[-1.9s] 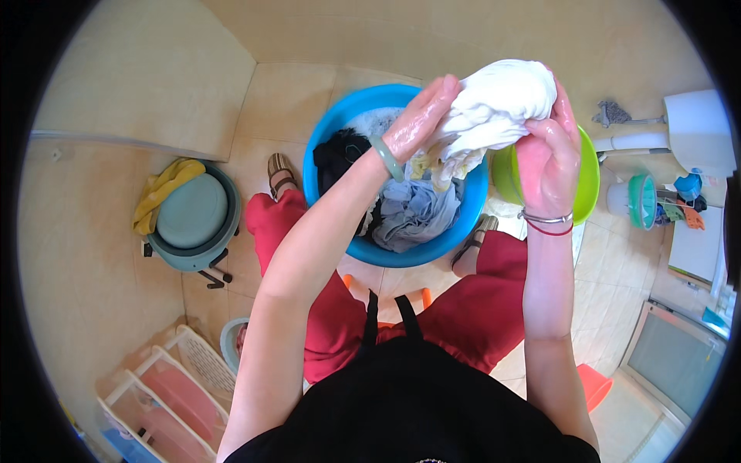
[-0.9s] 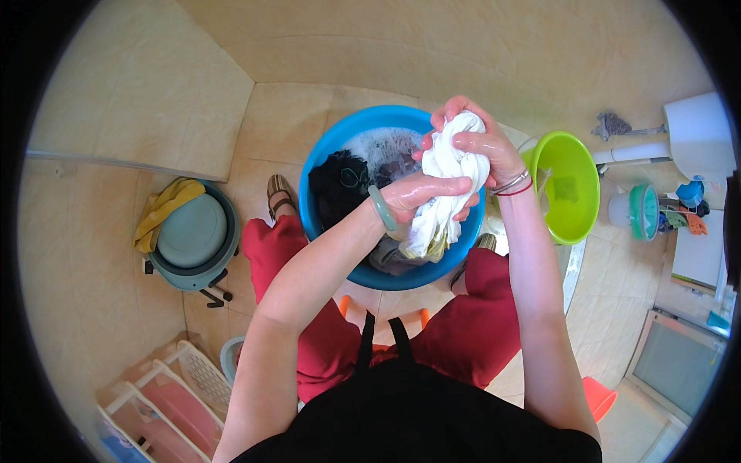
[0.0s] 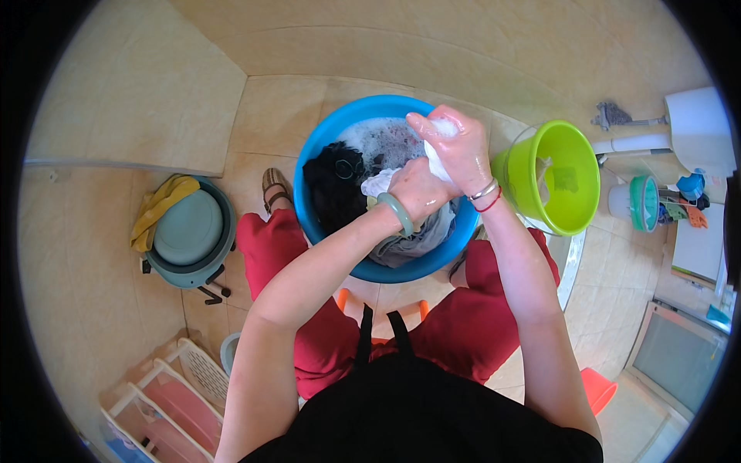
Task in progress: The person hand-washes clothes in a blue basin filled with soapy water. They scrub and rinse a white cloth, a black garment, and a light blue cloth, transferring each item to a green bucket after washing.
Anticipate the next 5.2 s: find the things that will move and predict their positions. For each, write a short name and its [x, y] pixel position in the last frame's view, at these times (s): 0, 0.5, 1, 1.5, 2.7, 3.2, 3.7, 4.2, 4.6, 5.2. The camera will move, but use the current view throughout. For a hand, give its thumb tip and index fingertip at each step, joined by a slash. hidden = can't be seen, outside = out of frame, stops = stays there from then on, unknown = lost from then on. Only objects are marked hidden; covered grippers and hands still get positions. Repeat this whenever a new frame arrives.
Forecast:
white and yellow cloth: [428, 164] [429, 166] [423, 171] [424, 189] [424, 184] [386, 173] [390, 200] [396, 211] [390, 206] [423, 201]
left hand: [458, 187]/[448, 174] [452, 188]/[435, 181] [398, 162]/[406, 172] [410, 167]/[428, 163] [438, 216]/[413, 199] [381, 155]/[416, 157] [423, 188]/[420, 166] [415, 208]/[427, 204] [432, 171]/[444, 181] [447, 165]/[463, 173]
right hand: [414, 121]/[425, 131] [422, 121]/[425, 131] [458, 126]/[449, 141] [456, 184]/[424, 172] [420, 165]/[421, 155] [426, 169]/[418, 169] [460, 176]/[426, 181] [449, 138]/[430, 138] [426, 199]/[431, 139] [515, 140]/[451, 119]

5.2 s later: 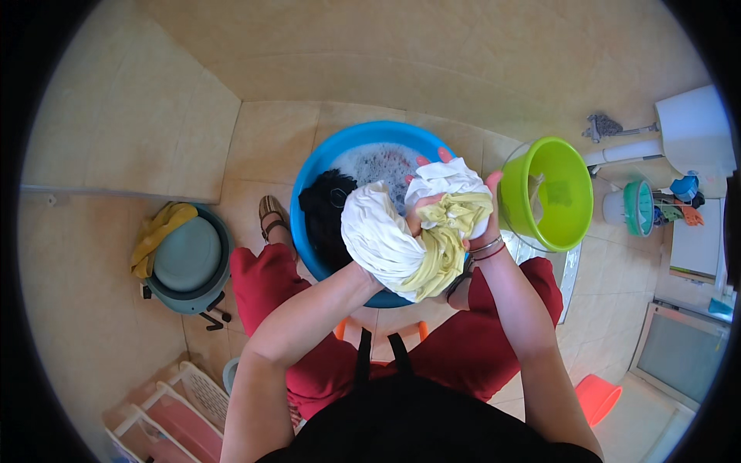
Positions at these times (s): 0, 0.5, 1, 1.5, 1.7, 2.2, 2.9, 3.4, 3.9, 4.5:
white and yellow cloth: [415, 234] [403, 242] [389, 236] [389, 239] [390, 238] [394, 229] [369, 209] [453, 192] [476, 208] [499, 215]
left hand: [436, 200]/[453, 203] [450, 208]/[453, 194] [444, 242]/[434, 203] [439, 242]/[429, 207] [439, 241]/[429, 208] [440, 234]/[431, 206] [382, 197]/[395, 195] [440, 212]/[429, 189] [408, 152]/[414, 144] [481, 184]/[507, 168]
right hand: [503, 168]/[439, 149] [455, 180]/[446, 154] [409, 196]/[416, 190] [406, 184]/[408, 183] [404, 182]/[407, 176] [402, 174]/[403, 192] [410, 236]/[412, 205] [470, 199]/[461, 168] [573, 186]/[554, 158] [553, 249]/[553, 190]

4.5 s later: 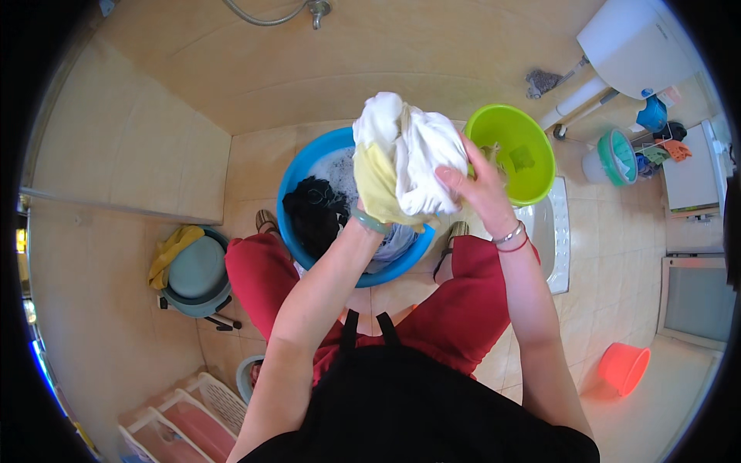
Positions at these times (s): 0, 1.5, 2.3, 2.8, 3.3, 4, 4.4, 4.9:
white and yellow cloth: [408, 160] [489, 152] stops
black garment with teal pattern: [313, 203] [313, 203] [326, 199] [322, 166] [342, 165] [333, 157] [353, 166] [362, 178]
light blue cloth: [394, 243] [379, 214] [366, 226] stops
left hand: [387, 140]/[413, 126] [390, 168]/[393, 161] [325, 186]/[318, 183] [326, 156]/[328, 149] [318, 161]/[321, 148] [311, 142]/[318, 127] [308, 151]/[314, 150] [365, 177]/[374, 173]
right hand: [444, 165]/[449, 127] [407, 157]/[403, 164] [359, 238]/[360, 223] [352, 161]/[353, 159] [380, 171]/[388, 174] [378, 167]/[381, 166] [417, 133]/[407, 133] [373, 186]/[365, 195]

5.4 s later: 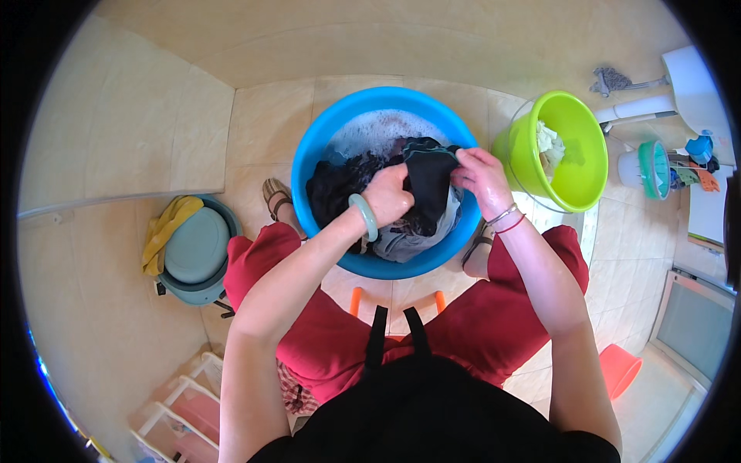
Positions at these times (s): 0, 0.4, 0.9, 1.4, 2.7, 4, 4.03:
black garment with teal pattern: [426, 179] [421, 179] [417, 200] [390, 172] [415, 185] [426, 176] [424, 177]
left hand: [414, 192]/[429, 171] [369, 162]/[377, 153] [387, 213]/[382, 219] [385, 143]/[391, 148] [399, 135]/[410, 141] [409, 133]/[419, 137] [410, 133]/[419, 137]
right hand: [465, 148]/[458, 156] [479, 175]/[477, 174] [453, 220]/[455, 191] [434, 178]/[437, 172] [413, 127]/[418, 140] [432, 120]/[434, 128] [436, 119]/[437, 127]

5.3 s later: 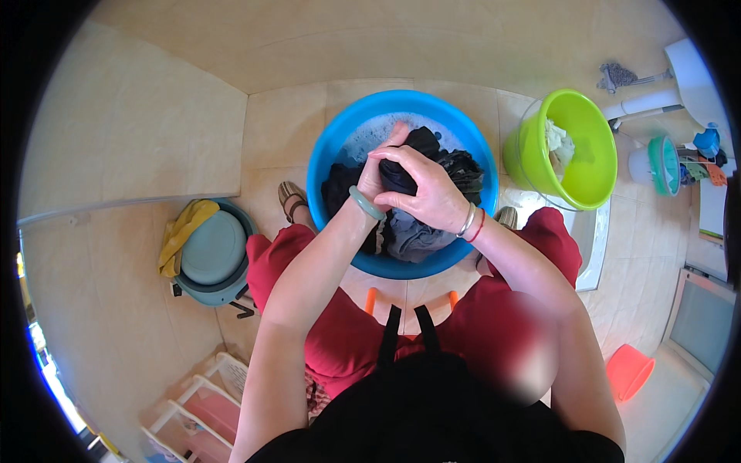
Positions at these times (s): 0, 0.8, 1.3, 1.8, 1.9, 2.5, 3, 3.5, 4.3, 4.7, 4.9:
black garment with teal pattern: [423, 164] [428, 170] [433, 168] [424, 168] [421, 161] [404, 146] [425, 160] [402, 139] [421, 188] [425, 184] [415, 202]
left hand: [383, 134]/[415, 118] [397, 131]/[408, 139] [395, 129]/[404, 140] [401, 151]/[390, 136] [416, 165]/[400, 122] [363, 136]/[373, 121] [409, 168]/[417, 141] [346, 116]/[367, 104] [408, 149]/[418, 153] [404, 145]/[415, 151] [400, 141]/[414, 145]
right hand: [382, 201]/[378, 155] [392, 161]/[398, 167] [387, 160]/[395, 167] [435, 129]/[419, 136] [436, 140]/[416, 134] [440, 161]/[441, 138] [439, 139]/[424, 119] [439, 149]/[440, 119] [421, 137]/[426, 148] [415, 138]/[420, 146] [404, 143]/[414, 151]

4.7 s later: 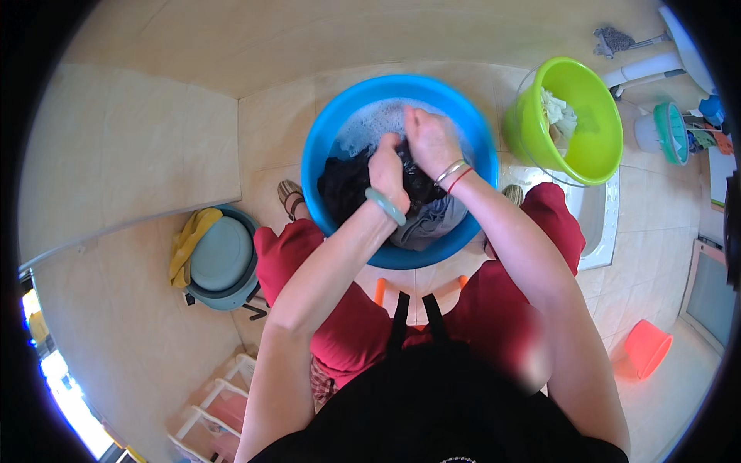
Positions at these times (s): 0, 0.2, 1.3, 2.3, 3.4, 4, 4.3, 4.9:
black garment with teal pattern: [415, 171] [406, 192] [398, 199] [398, 158] [418, 150] [414, 154] [410, 178] [402, 174]
left hand: [389, 133]/[401, 138] [385, 130]/[400, 132] [380, 128]/[391, 135] [393, 137]/[385, 123] [371, 106]/[391, 117] [371, 122]/[379, 135] [387, 133]/[395, 144] [381, 125]/[390, 137]
right hand: [397, 125]/[404, 133] [385, 133]/[398, 139] [370, 149]/[381, 153] [395, 163]/[401, 133] [357, 186]/[369, 174] [367, 165]/[379, 169] [399, 124]/[407, 127] [394, 128]/[404, 135]

